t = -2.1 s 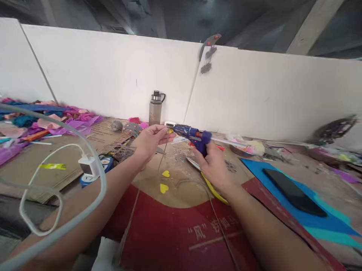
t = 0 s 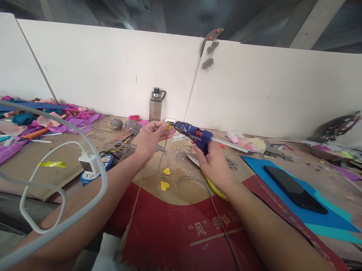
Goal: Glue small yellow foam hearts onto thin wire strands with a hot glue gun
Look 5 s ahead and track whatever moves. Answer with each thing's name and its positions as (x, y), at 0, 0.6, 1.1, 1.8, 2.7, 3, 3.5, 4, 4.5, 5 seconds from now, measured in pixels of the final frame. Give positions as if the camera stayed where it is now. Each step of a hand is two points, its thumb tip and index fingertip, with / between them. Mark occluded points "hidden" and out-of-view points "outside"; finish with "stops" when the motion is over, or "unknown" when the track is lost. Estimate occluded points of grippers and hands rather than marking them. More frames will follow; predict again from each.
blue hot glue gun: (196, 133) (196, 134) (197, 132) (188, 146) hidden hidden hidden hidden hidden hidden
thin wire with yellow foam heart at its tip: (169, 128) (168, 125) (167, 125) (176, 135) (181, 137) (180, 136) (181, 137) (181, 138) (184, 140) (182, 143)
left hand: (169, 124)/(167, 126) (167, 122)/(165, 124) (167, 121)/(165, 124) (174, 134)/(177, 135) (181, 133)/(178, 135) (180, 132)/(178, 134) (182, 134)/(179, 136) (183, 134)/(180, 136) (182, 134)/(183, 136) (183, 139)/(180, 143)
right hand: (195, 146)/(195, 137) (196, 145)/(196, 137) (197, 145)/(198, 135) (190, 139)/(196, 138) (185, 138)/(184, 141) (184, 138)/(183, 141) (186, 137)/(187, 141) (186, 137)/(185, 138) (190, 137)/(189, 139) (187, 140)/(187, 142)

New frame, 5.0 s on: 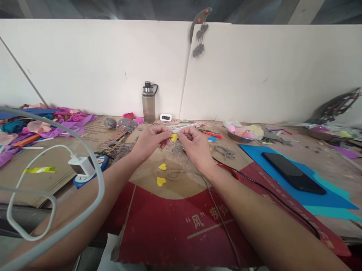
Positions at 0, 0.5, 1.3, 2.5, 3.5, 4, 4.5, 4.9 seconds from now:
blue hot glue gun: hidden hidden hidden (197, 127) (180, 126) stops
thin wire with yellow foam heart at its tip: (174, 137) (174, 140) (172, 137) (159, 123) (154, 122) stops
left hand: (174, 133)/(172, 138) (173, 137)/(176, 139) (170, 136)/(171, 137) (157, 120)/(157, 123) (154, 118)/(153, 121) stops
right hand: (178, 133)/(179, 136) (178, 137)/(177, 139) (178, 137)/(177, 139) (195, 138)/(195, 137) (178, 138)/(176, 135) (178, 138)/(176, 133) stops

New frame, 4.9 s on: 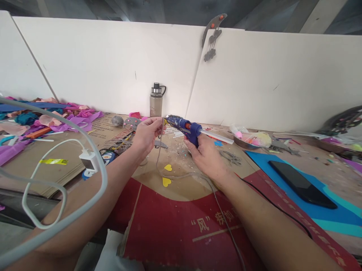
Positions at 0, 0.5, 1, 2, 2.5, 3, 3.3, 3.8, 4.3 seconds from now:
blue hot glue gun: (187, 127) (187, 127) (187, 127) (188, 128) (189, 127) (196, 138) hidden hidden hidden
thin wire with yellow foam heart at its tip: (165, 122) (163, 121) (164, 121) (162, 120) (160, 119) (173, 130) (177, 132) (182, 133) (181, 131)
left hand: (166, 119)/(164, 121) (163, 117)/(162, 121) (164, 118)/(162, 122) (163, 117)/(157, 124) (160, 115)/(158, 119) (171, 128)/(171, 128) (174, 132)/(176, 130) (182, 132)/(180, 131) (179, 129)/(178, 131)
right hand: (187, 139)/(185, 133) (187, 140)/(185, 132) (187, 140)/(185, 131) (187, 139)/(185, 133) (187, 140)/(186, 133) (194, 142)/(199, 144) (189, 132)/(192, 134) (186, 135)/(186, 135) (183, 134)/(182, 138)

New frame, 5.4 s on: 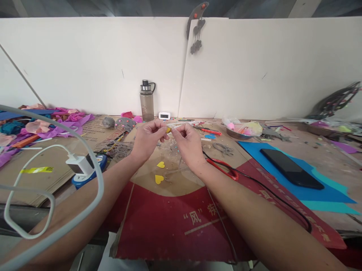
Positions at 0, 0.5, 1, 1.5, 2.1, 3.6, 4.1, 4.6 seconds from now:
blue hot glue gun: hidden hidden hidden hidden hidden (189, 140) (191, 118) (181, 118)
thin wire with yellow foam heart at its tip: (169, 130) (168, 130) (171, 132) (169, 132) (172, 134) (152, 118) (152, 119) (149, 116)
left hand: (167, 128)/(167, 130) (168, 127)/(167, 129) (172, 129)/(172, 130) (169, 129)/(168, 132) (175, 133)/(173, 132) (153, 115)/(151, 118) (152, 115)/(150, 119) (149, 113)/(148, 116)
right hand: (173, 129)/(176, 135) (174, 129)/(172, 132) (175, 130)/(175, 134) (174, 133)/(173, 130) (177, 132)/(176, 136) (192, 143)/(195, 146) (190, 131)/(192, 130) (181, 135)/(177, 127)

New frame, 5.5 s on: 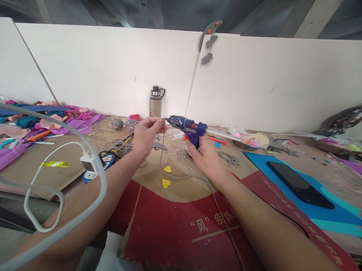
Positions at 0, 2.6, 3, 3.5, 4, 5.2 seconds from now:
blue hot glue gun: (191, 128) (200, 142) (208, 148) stops
thin wire with yellow foam heart at its tip: (164, 123) (174, 130) (175, 135) (180, 135) (181, 134) (182, 140)
left hand: (164, 119)/(163, 122) (173, 130)/(172, 130) (175, 133)/(174, 133) (181, 132)/(179, 131) (180, 132)/(178, 133) (183, 140)/(182, 142)
right hand: (189, 141)/(185, 133) (200, 145)/(205, 146) (177, 139)/(184, 133) (184, 137)/(184, 137) (186, 135)/(185, 139) (187, 139)/(186, 143)

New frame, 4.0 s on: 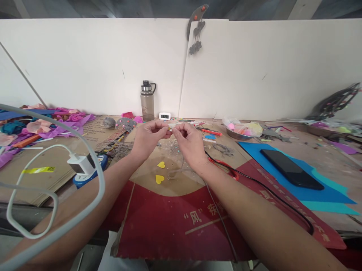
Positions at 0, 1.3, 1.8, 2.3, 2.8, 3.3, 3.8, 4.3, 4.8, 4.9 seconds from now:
blue hot glue gun: (196, 141) (196, 141) (196, 141) (196, 141) (191, 138) (191, 132) (183, 115) (172, 123) stops
thin wire with yellow foam heart at its tip: (170, 129) (172, 135) (171, 135) (158, 124) (155, 120) (156, 121) (151, 119) stops
left hand: (169, 127)/(168, 128) (173, 135)/(172, 137) (170, 134)/(170, 136) (158, 121)/(156, 124) (154, 116)/(151, 119) (155, 118)/(153, 120) (150, 118)/(148, 120) (150, 117)/(148, 119) stops
right hand: (175, 130)/(175, 134) (177, 134)/(177, 138) (176, 134)/(175, 135) (162, 149)/(159, 153) (192, 139)/(195, 142) (193, 135)/(197, 138) (181, 131)/(180, 125) (175, 137)/(172, 133) stops

